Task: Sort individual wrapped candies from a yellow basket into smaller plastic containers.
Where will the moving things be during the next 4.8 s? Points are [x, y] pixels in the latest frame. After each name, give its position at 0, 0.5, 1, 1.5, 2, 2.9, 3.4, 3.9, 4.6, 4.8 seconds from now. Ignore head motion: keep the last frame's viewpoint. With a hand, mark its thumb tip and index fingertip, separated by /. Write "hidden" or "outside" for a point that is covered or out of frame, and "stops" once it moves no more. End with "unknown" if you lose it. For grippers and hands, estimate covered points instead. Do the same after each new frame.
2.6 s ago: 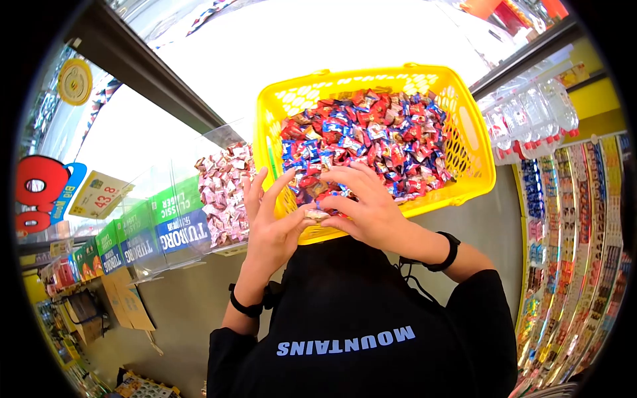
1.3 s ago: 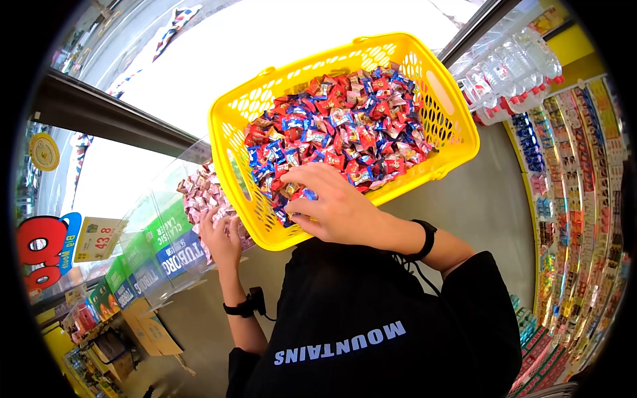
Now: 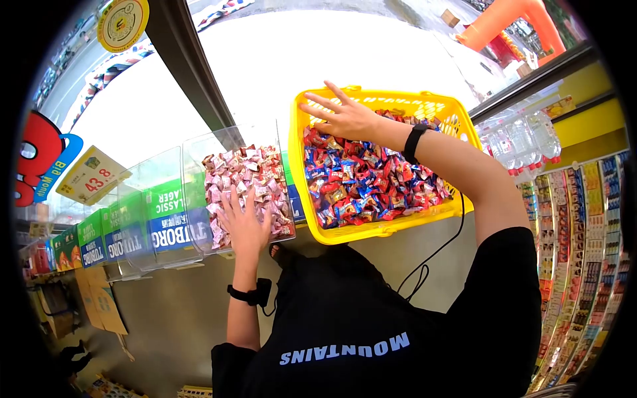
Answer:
pink wrapped candy: hidden hidden hidden [340, 208] [286, 203] hidden hidden hidden hidden hidden
pink wrapped candy: hidden hidden hidden hidden hidden hidden [309, 136] [306, 140] [287, 214] hidden
left hand: [266, 210]/[251, 190] [265, 210]/[251, 190] [263, 212]/[249, 191] [330, 219]/[324, 197] [277, 207]/[267, 207] [258, 213]/[251, 208] [255, 211]/[249, 206] [259, 210]/[247, 190] [290, 217]/[288, 208] [260, 202]/[256, 197]
right hand: [324, 128]/[320, 125] [319, 126]/[319, 125] [339, 118]/[342, 115] [359, 201]/[359, 199] [363, 203]/[350, 170] [325, 170]/[318, 146] [325, 165]/[308, 144] [330, 180]/[305, 145] [359, 252]/[330, 231] [365, 248]/[347, 224]

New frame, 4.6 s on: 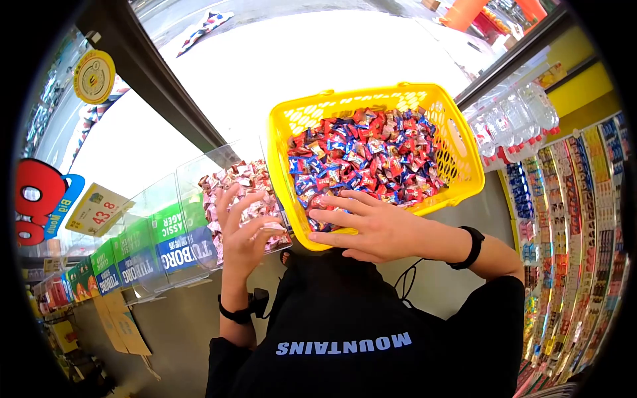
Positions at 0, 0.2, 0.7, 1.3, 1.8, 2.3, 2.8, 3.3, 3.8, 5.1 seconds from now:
pink wrapped candy: hidden hidden hidden hidden hidden [409, 135] [409, 201] [342, 218] [285, 200] hidden
left hand: [278, 229]/[274, 221] [253, 216]/[249, 212] [256, 205]/[250, 191] [389, 147]/[407, 126] [395, 132]/[397, 124] [404, 138]/[405, 132] [395, 208]/[400, 197] [338, 229]/[334, 215] [278, 210]/[269, 209] [336, 197]/[336, 172]
right hand: [347, 255]/[313, 239] [355, 251]/[331, 229] [388, 235]/[387, 200] [449, 190]/[458, 165] [459, 173]/[464, 158] [458, 172]/[463, 159] [409, 206]/[416, 191] [357, 216]/[350, 208] [348, 203]/[339, 193] [402, 202]/[403, 189]

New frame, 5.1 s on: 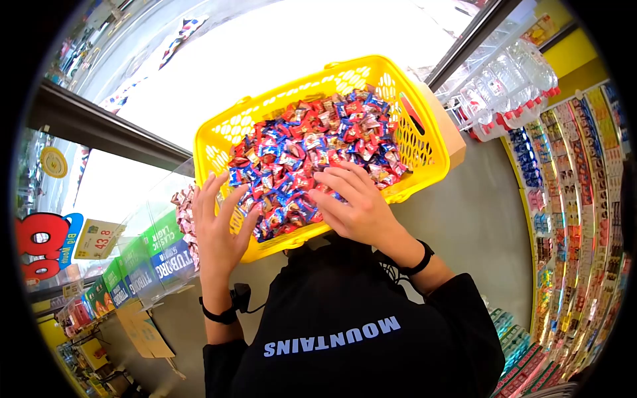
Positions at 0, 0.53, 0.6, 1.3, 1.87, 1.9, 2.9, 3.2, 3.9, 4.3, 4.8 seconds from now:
pink wrapped candy: hidden hidden hidden hidden [279, 229] [279, 229] [270, 247] hidden hidden hidden hidden
left hand: [250, 212]/[242, 189] [276, 204]/[272, 187] [275, 204]/[272, 188] [285, 209]/[281, 196] [293, 222]/[286, 205] [295, 225]/[288, 208] [264, 246]/[262, 241] [198, 238]/[192, 239] [227, 240]/[217, 231] [241, 232]/[219, 209] [218, 237]/[190, 212]
right hand: [324, 208]/[317, 194] [387, 168]/[382, 155] [386, 166]/[380, 152] [318, 168]/[323, 153] [290, 226]/[287, 215] [287, 235]/[285, 223] [283, 247]/[276, 239] [310, 216]/[305, 206] [291, 148]/[298, 137] [297, 143]/[301, 141] [277, 195]/[271, 189]

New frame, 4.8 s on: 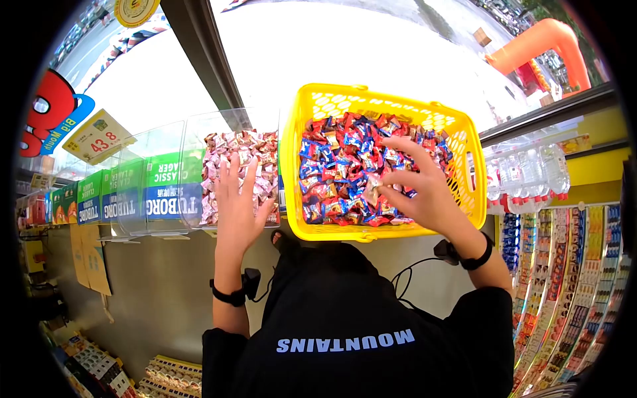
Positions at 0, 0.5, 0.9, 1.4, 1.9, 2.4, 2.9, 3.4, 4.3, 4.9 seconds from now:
pink wrapped candy: [374, 183] [358, 220] [357, 226] [269, 193] hidden hidden hidden hidden hidden hidden
left hand: [266, 199]/[254, 160] [351, 229]/[352, 213] [347, 224]/[347, 218] [268, 202]/[264, 198] [246, 183]/[242, 171] [330, 194]/[336, 179] [401, 191]/[416, 181] [360, 197]/[391, 186] [368, 219]/[374, 211] [366, 197]/[368, 193]
right hand: [384, 189]/[384, 182] [371, 222]/[374, 216] [361, 230]/[366, 217] [347, 225]/[349, 209] unknown

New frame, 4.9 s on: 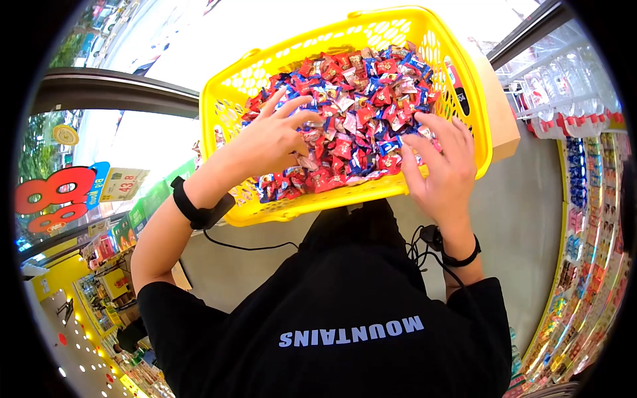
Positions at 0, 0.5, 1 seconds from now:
pink wrapped candy: [307, 162] [266, 199] [220, 226]
left hand: [299, 164]/[301, 159] [250, 197]/[257, 192] [224, 231]/[215, 218]
right hand: [407, 150]/[409, 142] [281, 211]/[278, 193] [228, 228]/[225, 220]

